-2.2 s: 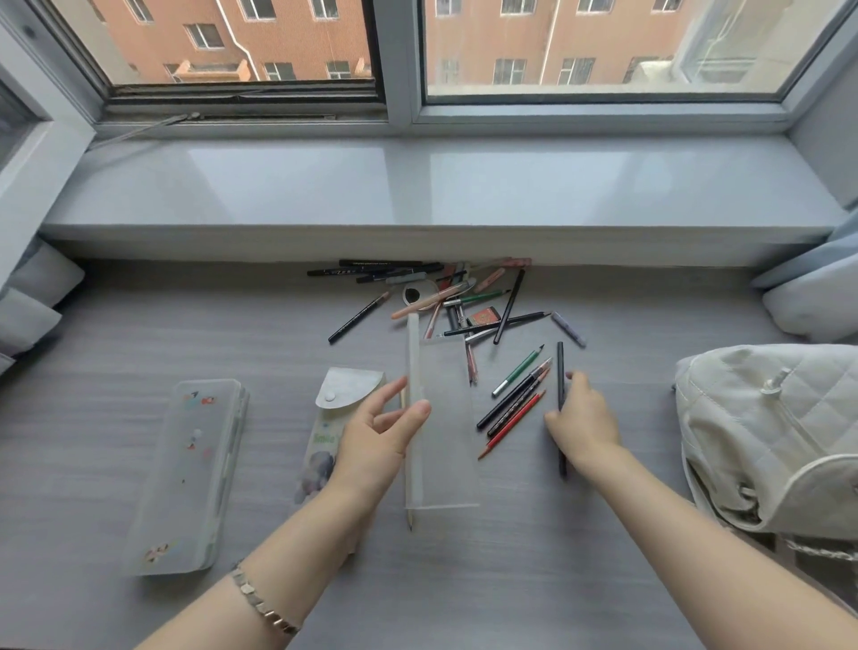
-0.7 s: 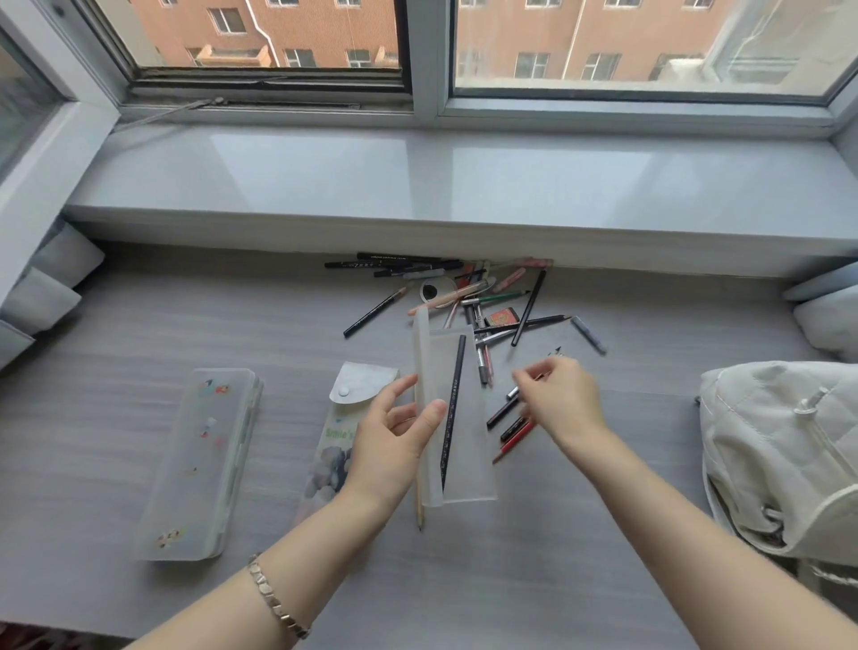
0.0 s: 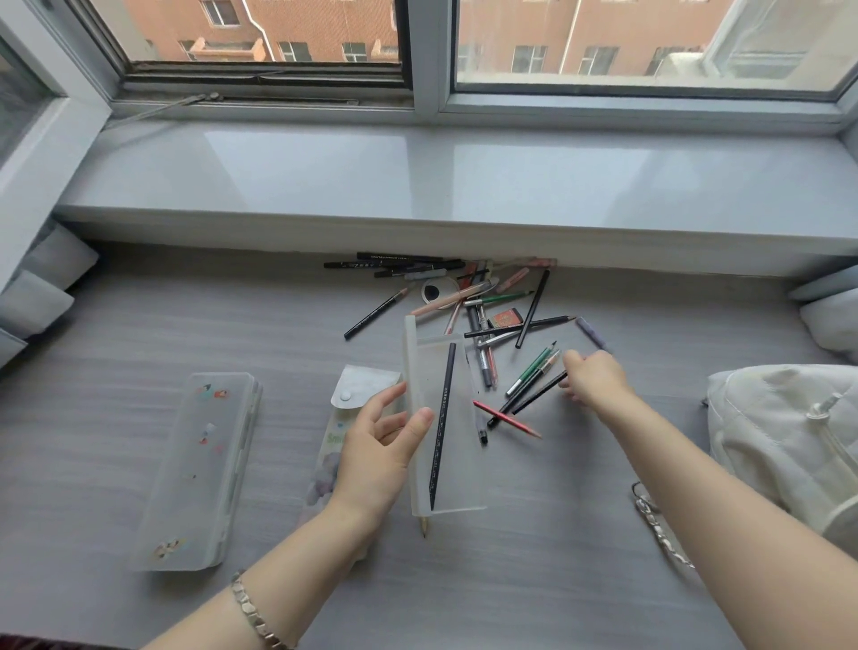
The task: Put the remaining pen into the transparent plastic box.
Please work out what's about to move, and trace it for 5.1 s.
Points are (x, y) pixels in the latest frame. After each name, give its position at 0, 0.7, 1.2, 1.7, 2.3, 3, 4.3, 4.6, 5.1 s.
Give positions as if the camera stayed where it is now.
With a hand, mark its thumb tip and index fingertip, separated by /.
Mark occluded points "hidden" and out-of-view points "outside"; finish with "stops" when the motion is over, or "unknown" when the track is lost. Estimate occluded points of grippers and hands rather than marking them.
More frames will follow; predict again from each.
slim frosted pencil case: (444, 421) (385, 433) (427, 452) (336, 417) (367, 403) (439, 420) (463, 348) (459, 335) (465, 358)
long navy pencil: (442, 426) (385, 429) (428, 449) (331, 418) (366, 404) (430, 420) (457, 337) (453, 322) (464, 346)
red pencil: (508, 420) (460, 466) (425, 500) (328, 446) (364, 432) (434, 445) (464, 339) (455, 327) (463, 358)
short black pencil: (540, 393) (497, 447) (453, 502) (343, 434) (379, 421) (442, 440) hidden hidden hidden
natural wood pencil: (424, 520) (424, 520) (419, 489) (416, 459) (450, 480) (552, 401) (454, 340) (448, 327) (458, 347)
black pencil with pink neck: (523, 391) (523, 391) (523, 391) (523, 391) (523, 391) (522, 410) (482, 365) (477, 352) (488, 380)
green and silver pencil: (531, 370) (531, 370) (531, 370) (531, 370) (531, 370) (531, 370) (544, 364) (530, 351) (500, 325)
black pencil: (532, 308) (532, 308) (532, 308) (532, 308) (532, 308) (532, 308) (532, 308) (530, 315) (498, 348)
left hand: (434, 412)/(414, 380) (380, 418)/(359, 389) (418, 441)/(400, 409) (304, 394)/(289, 376) (340, 378)/(328, 362) (420, 393)/(407, 370) (448, 331)/(439, 313) (445, 318)/(436, 301) (451, 338)/(443, 320)
right hand: (563, 355)/(558, 384) (459, 441)/(466, 440) (435, 424)/(435, 380) (433, 452)/(409, 448) (460, 501)/(447, 491) (519, 385)/(534, 401) (546, 356)/(551, 352) (537, 291)/(555, 280) (483, 311)/(474, 318)

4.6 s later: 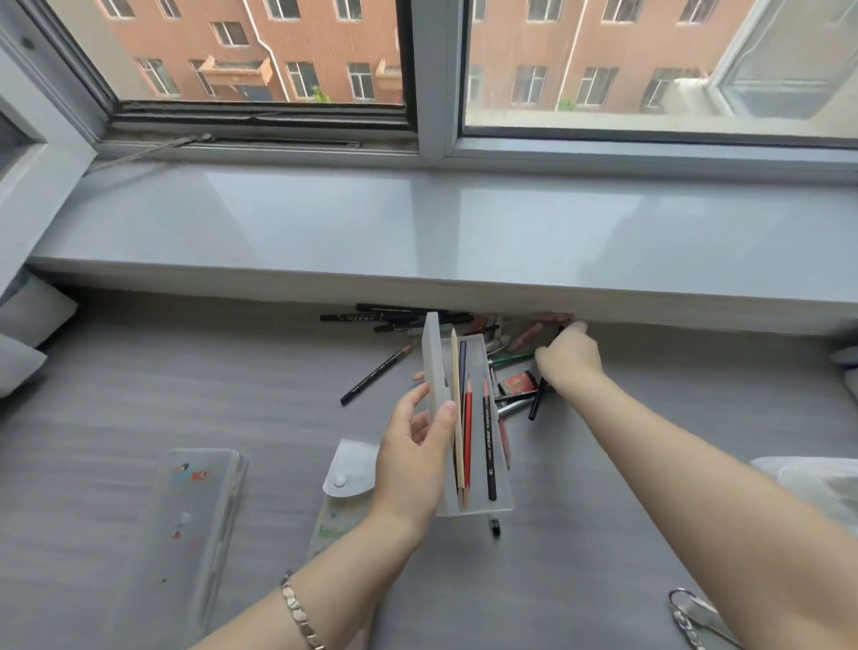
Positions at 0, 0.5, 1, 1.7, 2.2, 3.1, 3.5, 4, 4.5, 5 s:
slim frosted pencil case: (469, 422) (475, 457) (457, 458) (418, 429) (429, 458) (450, 517) (443, 516) (324, 422) (320, 426) (460, 524)
long navy pencil: (463, 406) (475, 436) hidden hidden hidden hidden hidden hidden hidden hidden
red pencil: (468, 440) (480, 472) (454, 482) (422, 460) (430, 480) hidden hidden (346, 454) (344, 459) (463, 551)
natural wood pencil: (457, 415) (469, 439) (443, 438) (412, 421) (421, 440) (449, 443) (461, 445) (352, 426) (353, 428) (475, 476)
black pencil with pink neck: (489, 440) (502, 477) (481, 468) (446, 444) (455, 469) hidden hidden (369, 416) (371, 432) hidden
green and silver pencil: (547, 427) (515, 409) (453, 424) (420, 407) (430, 426) hidden hidden (335, 401) (337, 400) hidden
black pencil: (544, 379) (513, 438) (465, 445) (431, 423) (441, 446) hidden hidden hidden hidden hidden
black pencil: (520, 395) (520, 395) (520, 395) (503, 366) (566, 424) hidden hidden hidden hidden hidden
dark green pencil: (512, 359) (512, 359) (512, 359) (493, 362) (555, 378) (463, 442) (469, 438) (466, 444) (463, 451) (459, 458)
silver-handled pencil: (515, 406) (515, 406) (515, 406) (515, 406) (515, 406) hidden hidden (334, 401) (338, 405) (455, 462)
dark blue pencil: (377, 374) (377, 374) (377, 374) (377, 374) (377, 374) (377, 374) (377, 374) (390, 360) (414, 347) (479, 535)
left hand: (453, 402)/(442, 379) (460, 428)/(450, 402) (441, 429)/(429, 402) (407, 410)/(394, 386) (416, 431)/(402, 402) (437, 475)/(426, 447) (419, 473)/(421, 450) (301, 398)/(305, 380) (302, 398)/(303, 377) (427, 467)/(430, 438)
right hand: (553, 353)/(572, 339) (496, 393)/(485, 398) (532, 375)/(526, 360) (502, 343)/(506, 355) (548, 377)/(567, 357) (451, 473)/(464, 412) (430, 513)/(443, 451) (431, 373)/(403, 346) (437, 347)/(436, 349) (454, 477)/(479, 473)

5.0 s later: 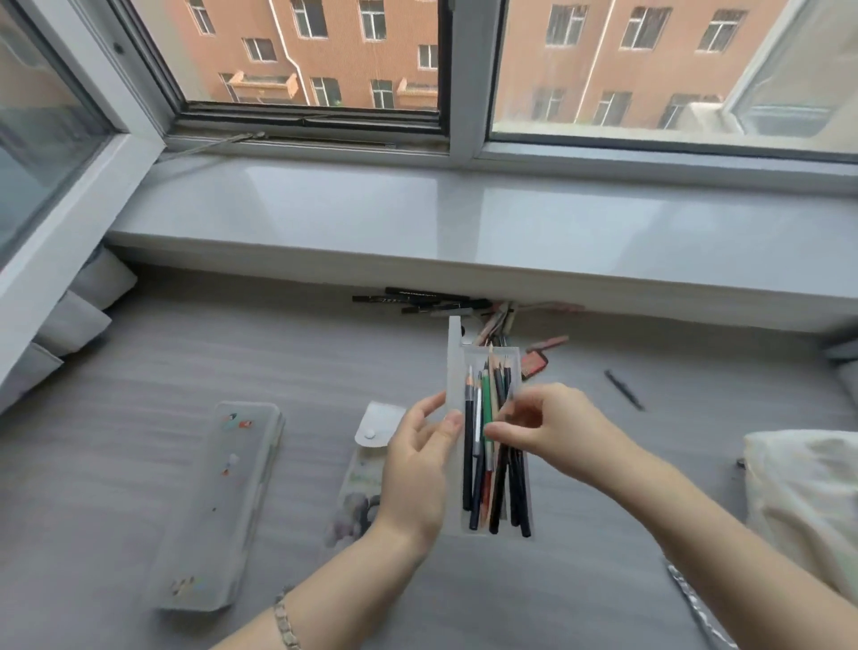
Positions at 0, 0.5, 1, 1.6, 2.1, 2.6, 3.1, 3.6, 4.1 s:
slim frosted pencil case: (489, 440) (510, 410) (484, 429) (488, 466) (442, 439) (308, 475) (302, 483) stops
transparent plastic box with stickers: (219, 504) (219, 504) (219, 504) (219, 504) (219, 504) (219, 504) (211, 476) (492, 524) (506, 510)
natural wood pencil: (497, 422) (532, 405) (523, 438) hidden hidden hidden hidden hidden hidden
dark green pencil: (485, 402) (519, 404) (509, 459) hidden hidden hidden hidden hidden hidden
left hand: (457, 409)/(459, 389) (555, 481)/(503, 409) (505, 438)/(464, 396) (524, 476)/(485, 414) (471, 470)/(441, 404) (329, 482)/(306, 454) (256, 460)/(188, 426) (509, 481)/(444, 431) (449, 454)/(484, 462)
right hand: (478, 423)/(499, 424) (572, 458)/(515, 442) (556, 449)/(533, 443) (535, 457)/(510, 460) (499, 476)/(484, 480) (476, 495)/(459, 490) (488, 511)/(472, 507) (489, 500)/(475, 479) (569, 478)/(541, 479)

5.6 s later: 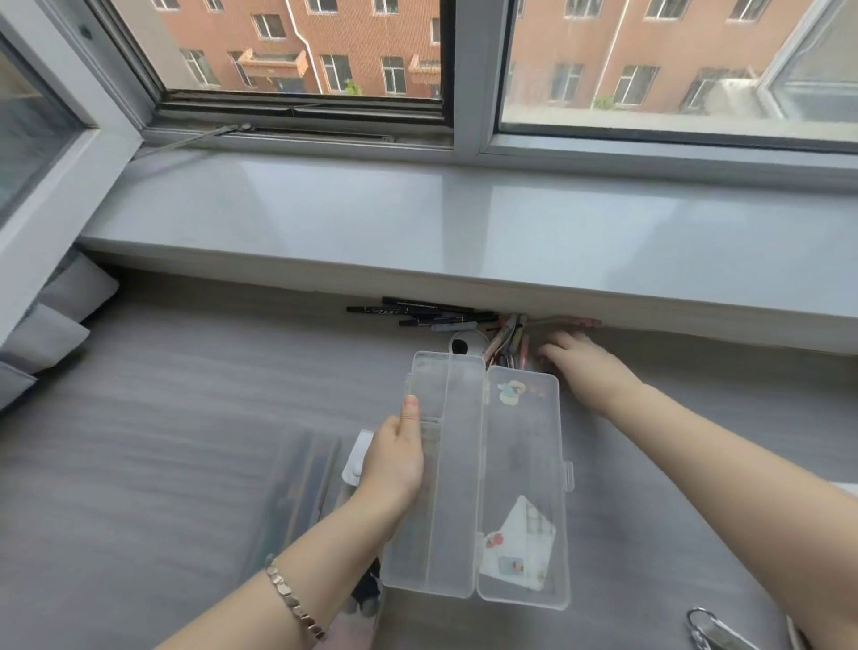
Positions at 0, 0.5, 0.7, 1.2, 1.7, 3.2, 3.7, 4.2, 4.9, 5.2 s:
transparent plastic box with stickers: (479, 480) (464, 492) (463, 506) (513, 575) (550, 631) (478, 540) (501, 600) (534, 636) outside outside
short purple marker: hidden hidden hidden hidden hidden (445, 422) (453, 455) (474, 477) (486, 478) (492, 478)
short pink marker: hidden hidden hidden hidden hidden (458, 423) (465, 456) (488, 477) hidden hidden
short pink marker: (581, 322) (581, 322) (581, 322) (581, 322) (581, 322) hidden hidden hidden (497, 525) (508, 518)
orange and black eraser: (554, 416) (554, 416) (554, 416) (554, 416) (554, 416) (561, 416) (512, 525) (477, 600) (498, 591) (490, 590)
left hand: (401, 393)/(417, 416) (389, 403)/(411, 434) (389, 410)/(403, 445) (457, 445)/(467, 470) (482, 460)/(496, 498) (412, 426)/(429, 449) (443, 466)/(457, 479) (453, 492)/(470, 511) (486, 512)/(500, 540) (475, 513)/(495, 533)
right hand: (561, 360)/(538, 345) (521, 352)/(530, 335) (531, 346)/(545, 320) (482, 417)/(485, 376) (502, 431)/(473, 412) (568, 422)/(549, 412) (524, 537)/(493, 527) (471, 633)/(462, 582) (496, 481)/(490, 474) (512, 482)/(521, 477)

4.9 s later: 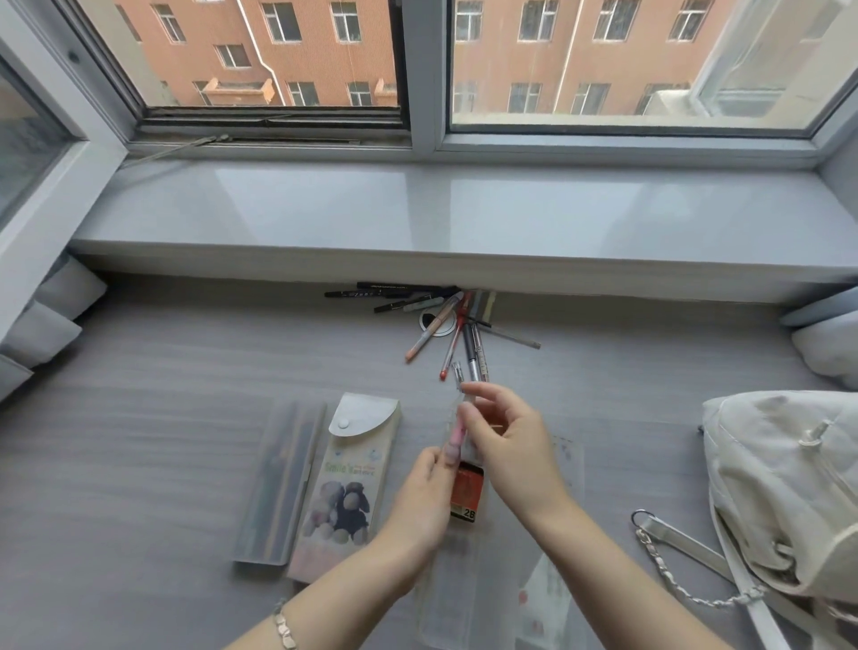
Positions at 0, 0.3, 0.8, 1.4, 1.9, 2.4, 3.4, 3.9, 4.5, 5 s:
transparent plastic box with stickers: (496, 533) (493, 535) (485, 512) (444, 443) (441, 447) (428, 426) (434, 421) (424, 409) (425, 402) (425, 436)
short purple marker: (455, 415) (459, 415) (467, 415) (423, 364) (413, 369) (373, 361) (381, 352) (383, 343) (374, 340) (377, 364)
short pink marker: hidden hidden hidden (433, 365) (423, 371) (384, 358) (392, 350) (393, 343) (384, 338) (388, 363)
short pink marker: (459, 428) (468, 425) (455, 408) (411, 356) (400, 361) (361, 359) (369, 351) (371, 337) (361, 338) (365, 360)
orange and black eraser: (465, 490) (460, 495) (456, 469) (413, 406) (405, 413) (392, 404) (392, 397) (382, 382) (383, 380) (378, 410)
short yellow marker: (489, 306) (489, 306) (489, 306) hidden hidden (450, 389) (408, 482) (381, 463) (405, 463) (379, 493)
short blue marker: (480, 304) (480, 304) (480, 304) hidden hidden (428, 412) (421, 478) (391, 459) (417, 460) (390, 491)
short pale green marker: (424, 304) (424, 304) (424, 304) (424, 304) (424, 304) (424, 304) (424, 304) (415, 304) (394, 387) (367, 496)
left hand: (452, 429)/(468, 459) (445, 436)/(464, 456) (443, 419)/(462, 440) (397, 371)/(416, 393) (388, 376)/(411, 396) (364, 372)/(390, 385) (366, 364)/(393, 379) (358, 353)/(385, 367) (361, 350)/(388, 362) (354, 373)/(381, 385)
right hand: (458, 402)/(451, 390) (472, 405)/(476, 392) (469, 382)/(463, 374) (487, 309)/(499, 303) (479, 305)/(487, 314) (416, 398)/(407, 382) (409, 412)/(411, 416) (431, 302)/(426, 298) (378, 410)/(372, 382) (464, 343)/(468, 335)

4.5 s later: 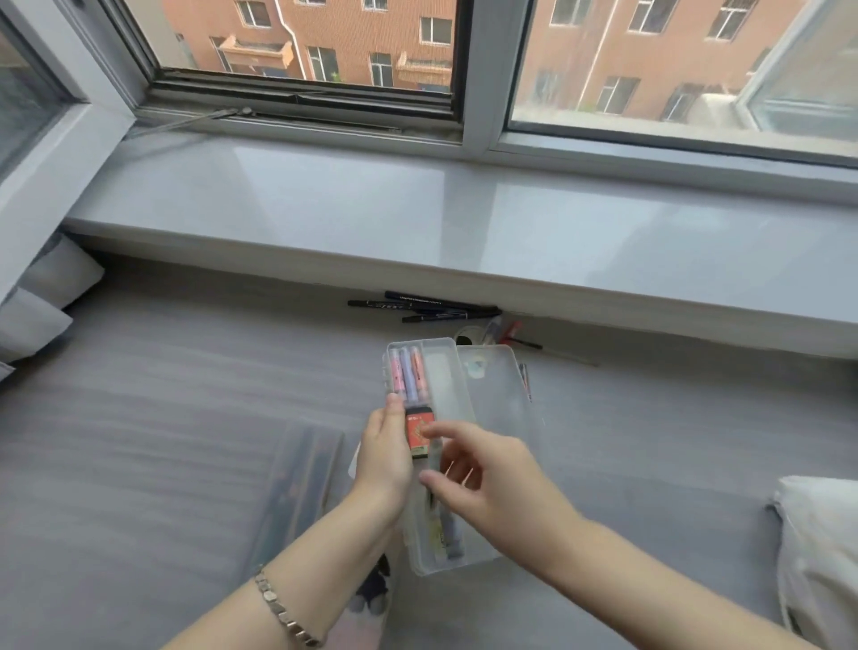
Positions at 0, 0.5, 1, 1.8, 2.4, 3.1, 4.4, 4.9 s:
transparent plastic box with stickers: (463, 456) (464, 503) (455, 511) (493, 536) (505, 545) (507, 566) (464, 571) (432, 560)
short purple marker: (408, 375) (412, 408) (402, 419) (424, 432) (436, 437) (447, 451) (404, 461) (371, 458)
short pink marker: (420, 374) (425, 408) (412, 419) (438, 432) (450, 438) (461, 452) (417, 461) (385, 457)
short pink marker: (395, 375) (401, 407) (391, 417) (411, 431) (423, 437) (434, 449) (392, 461) (358, 457)
orange and black eraser: (420, 432) (414, 472) (407, 481) (434, 502) (444, 509) (450, 523) (407, 534) (375, 529)
short yellow marker: (436, 529) (406, 571) (403, 579) (439, 615) (445, 626) (442, 642) outside (367, 646)
short blue marker: (452, 529) (421, 571) (418, 578) (455, 611) (461, 622) (458, 640) outside (384, 642)
short pale green marker: (425, 430) (392, 573) (390, 581) (424, 616) (430, 627) (425, 644) outside (350, 649)
black-capped white pen: (509, 379) (509, 379) (506, 415) (496, 504) (493, 526) (492, 579) (459, 587) (423, 569)
slim red-ink pen: hidden hidden (518, 433) (512, 565) (525, 532) (486, 579) (446, 592) (408, 582)
left hand: (393, 388)/(421, 400) (384, 418)/(415, 435) (377, 431)/(403, 448) (400, 448)/(435, 454) (412, 456)/(442, 457) (419, 465)/(448, 468) (377, 481)/(413, 479) (342, 477)/(377, 480)
right hand: (415, 477)/(409, 438) (511, 387)/(514, 376) (502, 409)/(522, 415) (488, 494)/(499, 517) (499, 463)/(511, 399) (478, 515)/(483, 469) (430, 547)/(427, 494) (501, 460)/(513, 440)

